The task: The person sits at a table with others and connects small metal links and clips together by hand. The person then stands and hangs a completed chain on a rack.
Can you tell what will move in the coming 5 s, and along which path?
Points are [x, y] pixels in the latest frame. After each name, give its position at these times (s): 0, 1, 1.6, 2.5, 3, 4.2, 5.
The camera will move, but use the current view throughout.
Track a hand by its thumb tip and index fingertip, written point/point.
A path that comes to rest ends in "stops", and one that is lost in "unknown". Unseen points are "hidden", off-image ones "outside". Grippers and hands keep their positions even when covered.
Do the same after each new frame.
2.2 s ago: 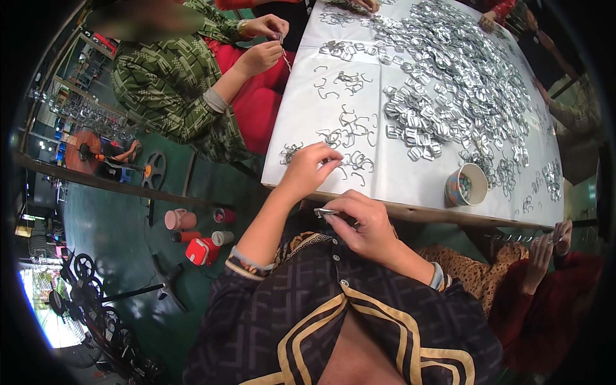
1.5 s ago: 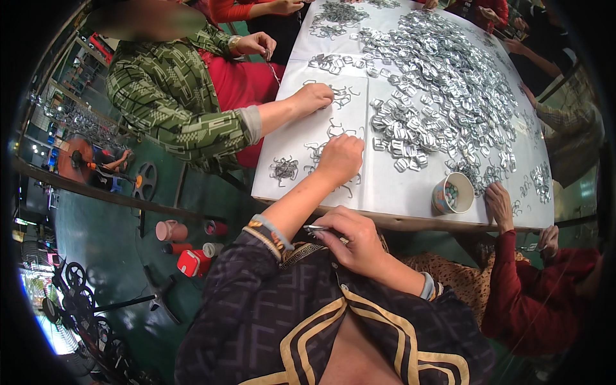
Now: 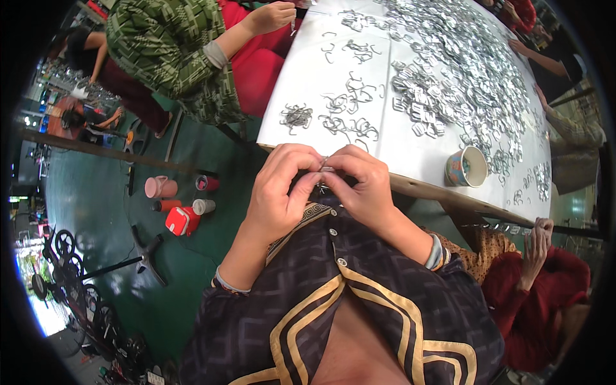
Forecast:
long chain of metal buckles and hooks: [323, 175] [305, 158] [317, 164] [339, 171] [324, 169] [317, 187] [328, 174]
silver metal buckle: hidden [418, 139] [407, 141] [337, 160] [323, 168] hidden hidden
curved wire hook: [322, 162] [294, 142] hidden hidden hidden hidden hidden
left hand: [315, 172]/[316, 165] [290, 154]/[288, 149] [303, 164]/[302, 159] [327, 175]/[327, 168] [317, 161]/[326, 154] [356, 138]/[354, 134] [322, 130]/[320, 124]
right hand: [322, 176]/[323, 165] [418, 132]/[421, 129] [407, 138]/[408, 131] [346, 167]/[349, 159] [337, 176]/[339, 167] [323, 196]/[325, 184] [327, 182]/[330, 173]

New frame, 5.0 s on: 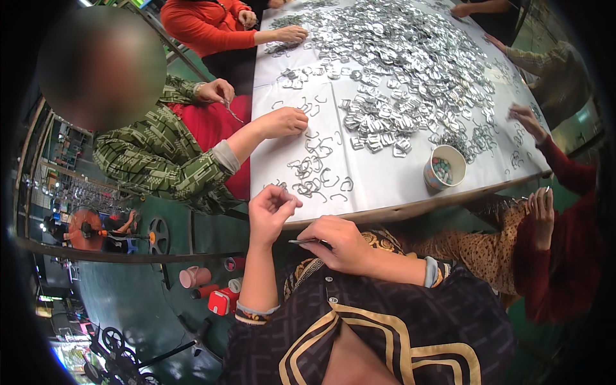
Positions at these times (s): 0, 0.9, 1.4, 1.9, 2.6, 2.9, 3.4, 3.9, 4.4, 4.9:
long chain of metal buckles and hooks: [302, 242] [297, 231] [290, 234] [295, 243] [296, 238] [312, 236] [313, 230] [317, 239] [307, 252] [306, 251]
silver metal buckle: hidden hidden hidden hidden [380, 156] [319, 195] [310, 224] [316, 237] [306, 251] hidden
left hand: [293, 201]/[289, 197] [292, 239]/[287, 236] [282, 235]/[273, 233] [271, 246]/[257, 250] [284, 242]/[271, 244] [304, 236]/[295, 237] [311, 237]/[306, 234] [313, 245]/[308, 240] [302, 184]/[301, 182] [311, 171]/[312, 169]
right hand: [305, 247]/[303, 240] [301, 236]/[300, 226] [294, 243]/[290, 229] [376, 167]/[385, 151] [377, 164]/[379, 154] [323, 198]/[318, 179] [317, 228]/[313, 217] [326, 240]/[319, 234] [323, 251]/[313, 247] [323, 248]/[311, 242]

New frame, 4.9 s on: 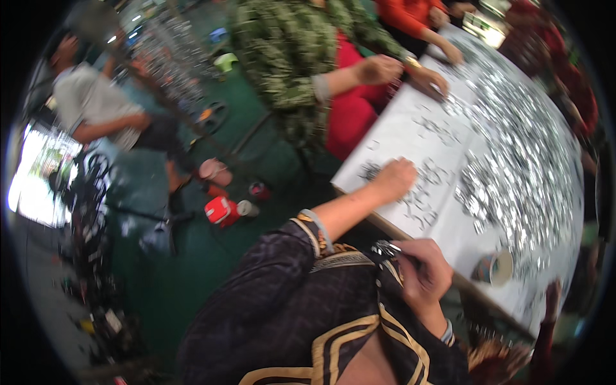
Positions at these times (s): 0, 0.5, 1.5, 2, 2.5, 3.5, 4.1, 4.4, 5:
long chain of metal buckles and hooks: [385, 249] [389, 240] [386, 234] [386, 221] [384, 221] [382, 223] [374, 224] [359, 219] [262, 181]
curved wire hook: hidden [399, 176] [382, 223] [377, 217] [378, 210] [374, 214] [372, 206] [348, 193] hidden
left hand: [406, 181]/[407, 179] [401, 181]/[401, 192] [376, 233]/[373, 225] [370, 226]/[365, 218] [371, 223]/[366, 217] [369, 223]/[363, 217] [365, 218]/[360, 211] [342, 200]/[337, 196] [208, 149]/[205, 145]
right hand: [397, 256]/[400, 246] [403, 247]/[406, 239] [397, 234]/[402, 226] [386, 224]/[390, 217] [386, 223]/[390, 216] [380, 227]/[383, 217] [382, 225]/[388, 214] [390, 210]/[393, 199] [332, 202]/[331, 184]

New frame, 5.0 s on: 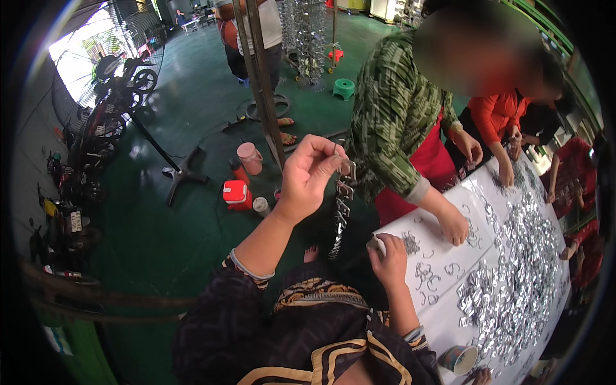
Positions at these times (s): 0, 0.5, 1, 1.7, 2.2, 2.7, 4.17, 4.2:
long chain of metal buckles and hooks: [343, 207] [295, 91] [297, 30] [319, 21] [303, 38] [309, 62] stops
left hand: [337, 159]/[335, 153] [287, 22]/[283, 23] outside outside [279, 12]/[273, 12] [310, 108]/[306, 100] [305, 104]/[303, 103] [305, 105]/[303, 104]
right hand: [370, 251]/[379, 237] [364, 233]/[371, 227] [366, 241]/[374, 237] [371, 253]/[379, 249] [373, 254]/[380, 252] [375, 253]/[381, 251] [373, 244]/[378, 242] [373, 244]/[378, 242]

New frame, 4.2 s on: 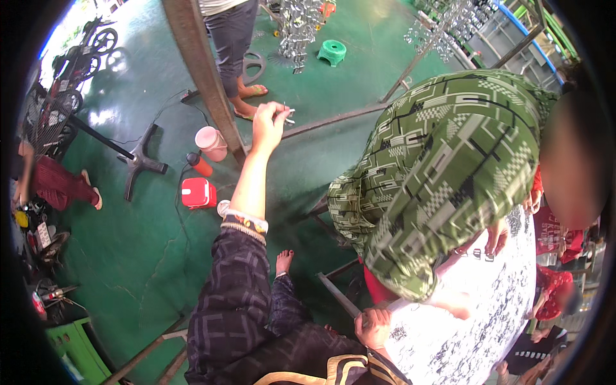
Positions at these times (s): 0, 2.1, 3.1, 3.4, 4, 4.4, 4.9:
short chain of metal buckles and hooks: [289, 116] [357, 363] [353, 358] [370, 382] [370, 382] outside outside
silver metal buckle: hidden hidden hidden [391, 381] [372, 381] outside hidden
left hand: [286, 111]/[283, 109] [350, 361]/[351, 361] [347, 356]/[347, 357] [365, 380]/[369, 381] [358, 380]/[363, 379] [405, 349]/[408, 347] [417, 328]/[417, 327]

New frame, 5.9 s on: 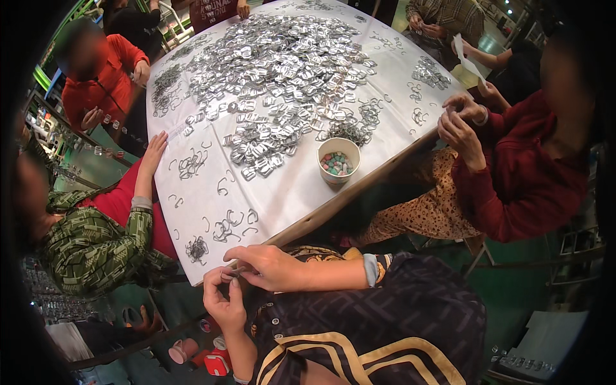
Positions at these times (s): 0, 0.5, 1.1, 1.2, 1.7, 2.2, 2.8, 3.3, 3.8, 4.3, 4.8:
short chain of metal buckles and hooks: [236, 271] [235, 283] [238, 288] [238, 286] [237, 285] [233, 292] stops
silver metal buckle: hidden hidden hidden hidden [264, 174] [266, 188] [276, 181] [281, 175] [288, 178] [277, 199] [277, 201]
left hand: [234, 282]/[228, 276] [229, 291]/[222, 288] [227, 299]/[222, 299] [227, 295]/[221, 295] [226, 293]/[221, 291] [224, 298]/[218, 297] stops
right hand: [243, 275]/[227, 258] [245, 278]/[232, 261] [259, 163]/[259, 141] [262, 164]/[260, 145] [270, 190]/[266, 175] [271, 196]/[264, 182] [274, 186]/[271, 176] [276, 179]/[275, 168] [278, 180]/[277, 170] [279, 204]/[272, 193] [281, 203]/[273, 197]

